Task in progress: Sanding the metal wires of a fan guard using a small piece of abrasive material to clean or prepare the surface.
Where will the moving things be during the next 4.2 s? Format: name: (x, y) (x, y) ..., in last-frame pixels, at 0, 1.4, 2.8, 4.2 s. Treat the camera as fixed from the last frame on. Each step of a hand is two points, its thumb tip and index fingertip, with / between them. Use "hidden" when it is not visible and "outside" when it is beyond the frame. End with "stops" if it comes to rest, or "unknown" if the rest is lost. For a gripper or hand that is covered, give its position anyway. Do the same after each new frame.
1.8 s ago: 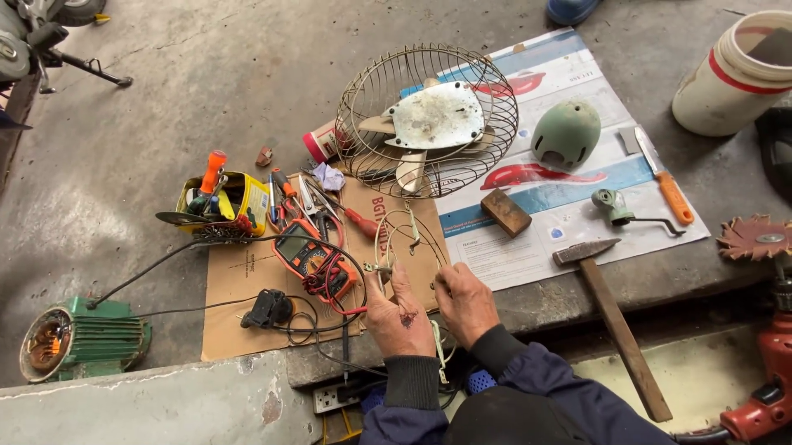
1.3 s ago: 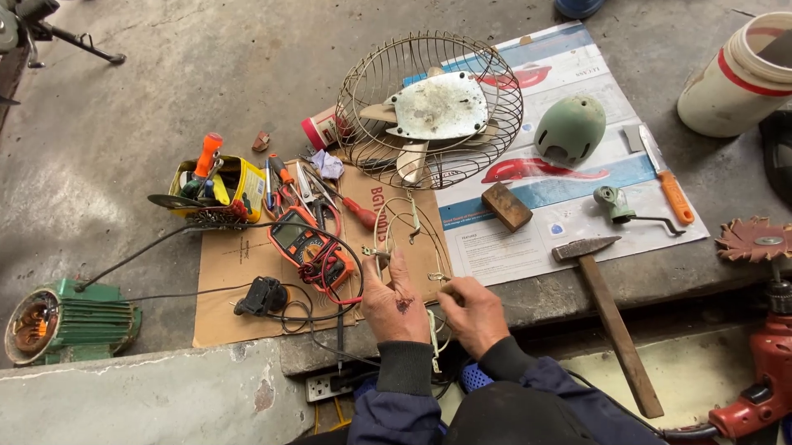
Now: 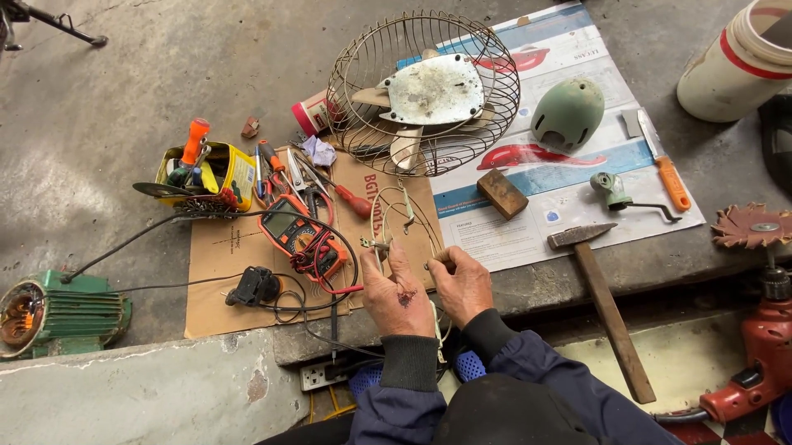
left hand: (399, 245)/(389, 248) (387, 248)/(380, 253) (405, 261)/(386, 259) (406, 254)/(393, 256)
right hand: (431, 265)/(435, 271) (446, 271)/(447, 273) (434, 275)/(438, 280) (439, 265)/(442, 269)

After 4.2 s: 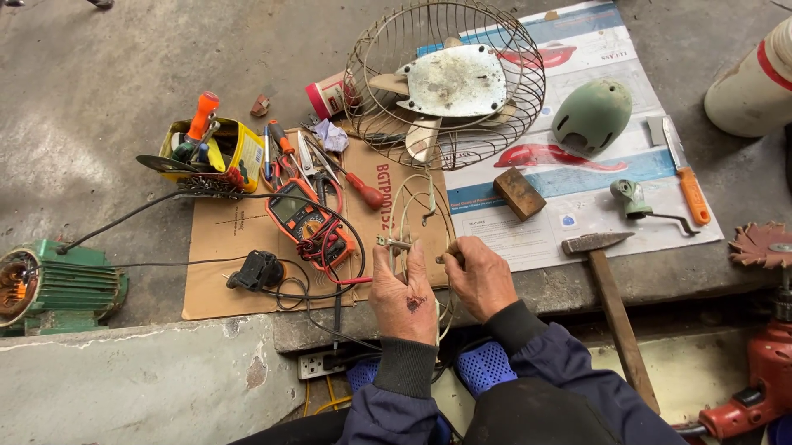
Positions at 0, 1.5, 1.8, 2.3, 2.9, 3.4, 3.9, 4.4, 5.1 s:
small round wire fan guard with brackets: (422, 251) (420, 252) (421, 252) (424, 252) (424, 263) (432, 257) (433, 265) (433, 277) (421, 283)
small piece of sandpaper: (453, 250) hidden (452, 240) (453, 238) hidden hidden (460, 220) (456, 232) (462, 265)
left hand: (419, 246)/(404, 246) (415, 239)/(398, 228) (418, 245)/(402, 233) (421, 250)/(407, 240) (413, 259)/(403, 244) (425, 251)/(415, 245) (429, 272)/(426, 266) (437, 286)/(430, 271) (417, 290)/(407, 286)
right hand: (448, 258)/(451, 262) (453, 262)/(456, 266) (441, 247)/(443, 255) (440, 249)/(445, 260) (456, 254)/(458, 262) (457, 225)/(458, 230) (448, 230)/(453, 237) (442, 244)/(449, 247) (464, 248)/(462, 257)

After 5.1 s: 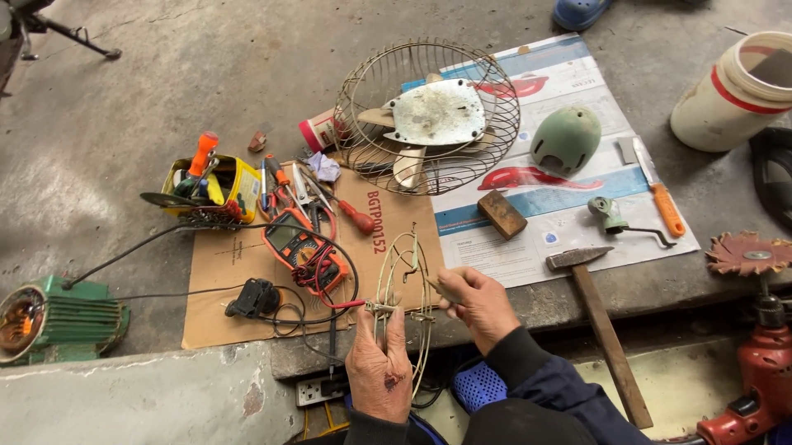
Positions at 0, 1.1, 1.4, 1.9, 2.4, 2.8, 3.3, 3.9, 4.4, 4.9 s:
small round wire fan guard with brackets: (402, 310) (399, 321) (399, 319) (401, 318) (397, 318) (397, 318) (398, 321) (399, 322) (395, 327) (393, 326)
small piece of sandpaper: (443, 290) (438, 284) (444, 281) (436, 283) (425, 276) (421, 257) (433, 249) hidden hidden hidden
left hand: (398, 317)/(389, 314) (409, 340)/(396, 320) (410, 338)/(396, 316) (412, 337)/(398, 316) (410, 336)/(397, 318) (409, 339)/(395, 319) (408, 341)/(395, 321) (406, 341)/(391, 318) (403, 337)/(393, 319) (397, 331)/(389, 316)
right hand: (444, 274)/(443, 283) (433, 270)/(433, 270) (437, 266)/(436, 266) (426, 270)/(433, 271) (422, 265)/(428, 268) (420, 249)/(426, 254) (429, 261)/(424, 252) (398, 312)/(369, 295) (407, 278)/(385, 247) (406, 272)/(376, 252)

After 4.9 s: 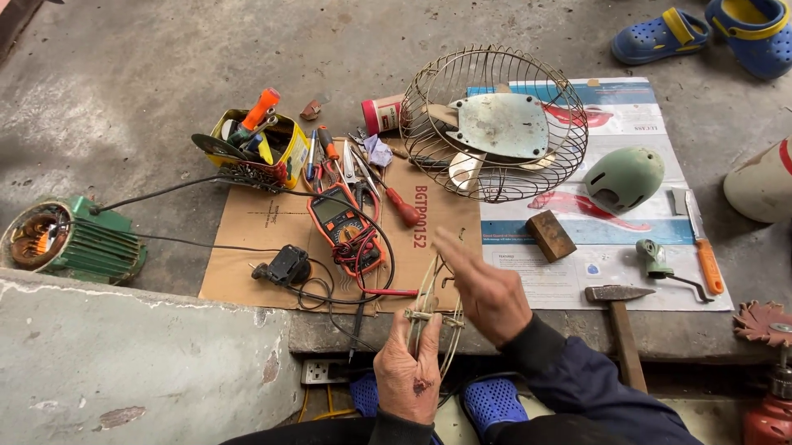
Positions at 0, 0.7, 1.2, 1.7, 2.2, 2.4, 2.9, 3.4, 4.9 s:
small round wire fan guard with brackets: (433, 318) (445, 315) (467, 280) (497, 281) stops
small piece of sandpaper: hidden hidden (532, 284) (552, 306) (602, 276) hidden hidden hidden hidden
left hand: (437, 324)/(431, 307) (439, 297)/(430, 305) (484, 228)/(470, 205) (533, 239)/(537, 217) (558, 308)/(525, 230) (549, 308)/(532, 233) stops
right hand: (456, 267)/(437, 241) (480, 245)/(474, 231) (534, 279)/(525, 279) (560, 304)/(552, 304) (605, 283)/(605, 272) (574, 243)/(568, 230) (571, 255)/(547, 235) (587, 271)/(561, 243) (564, 246)/(547, 226)

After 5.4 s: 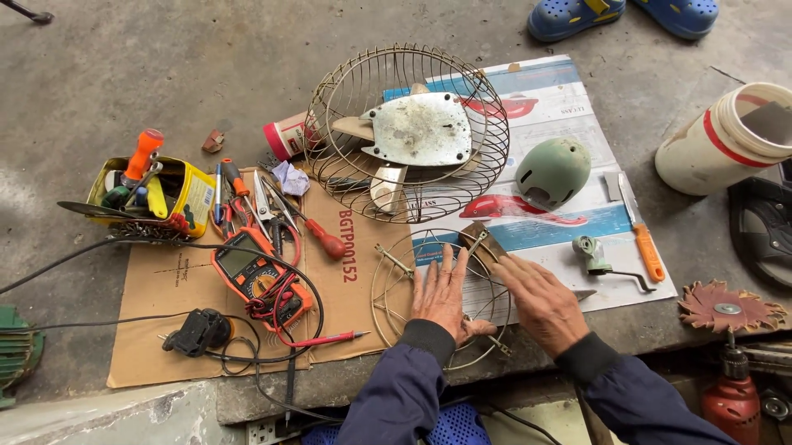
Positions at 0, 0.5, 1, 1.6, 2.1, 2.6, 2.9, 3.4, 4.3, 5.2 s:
small round wire fan guard with brackets: (441, 299) (441, 292) (429, 305) (364, 364) (331, 393) (359, 358) (377, 342) (382, 322) (370, 316) (372, 345)
small piece of sandpaper: hidden (525, 329) (496, 337) hidden hidden (477, 310) (466, 301) (455, 297) (450, 294) (451, 289)
brown wooden block: (480, 245) (480, 245) (480, 245) (480, 245) (459, 257) (432, 285) stops
left hand: (492, 329)/(463, 248) (402, 371)/(379, 357) (381, 355)/(379, 348) (319, 383)/(327, 371) (289, 407)/(297, 389) (315, 363)/(319, 353) (346, 352)/(326, 303) (338, 312)/(332, 280) (266, 317)/(315, 265) (266, 360)/(305, 291)
right hand: (524, 286)/(495, 263) (536, 332)/(532, 319) (489, 336)/(489, 338) (479, 340)/(480, 338) (468, 280)/(482, 268) (479, 317)/(474, 306) (469, 309)/(468, 302) (459, 295)/(456, 299) (451, 299)/(460, 307) (449, 296)/(454, 295)

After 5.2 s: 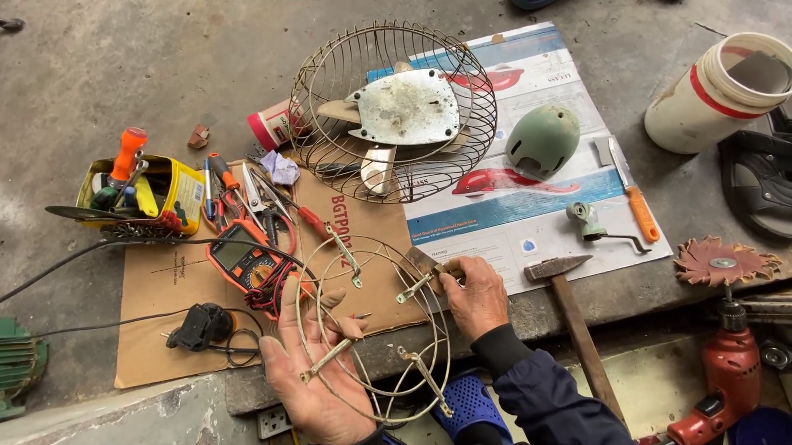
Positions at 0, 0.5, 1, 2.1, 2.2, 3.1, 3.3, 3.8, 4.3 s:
left hand: (264, 349)/(298, 280) (249, 353)/(291, 285) (276, 348)/(295, 278) (284, 341)/(298, 282) (282, 340)/(296, 283) (290, 338)/(295, 284) (287, 337)/(296, 283) (295, 336)/(298, 286) (306, 338)/(301, 288)
right hand: (444, 278)/(449, 277) (439, 281)/(450, 286) (448, 279)/(449, 278) (458, 282)/(453, 271) (460, 282)/(457, 269) (458, 278)/(456, 270) (457, 277)/(456, 272) (452, 280)/(454, 281) (440, 277)/(445, 282)

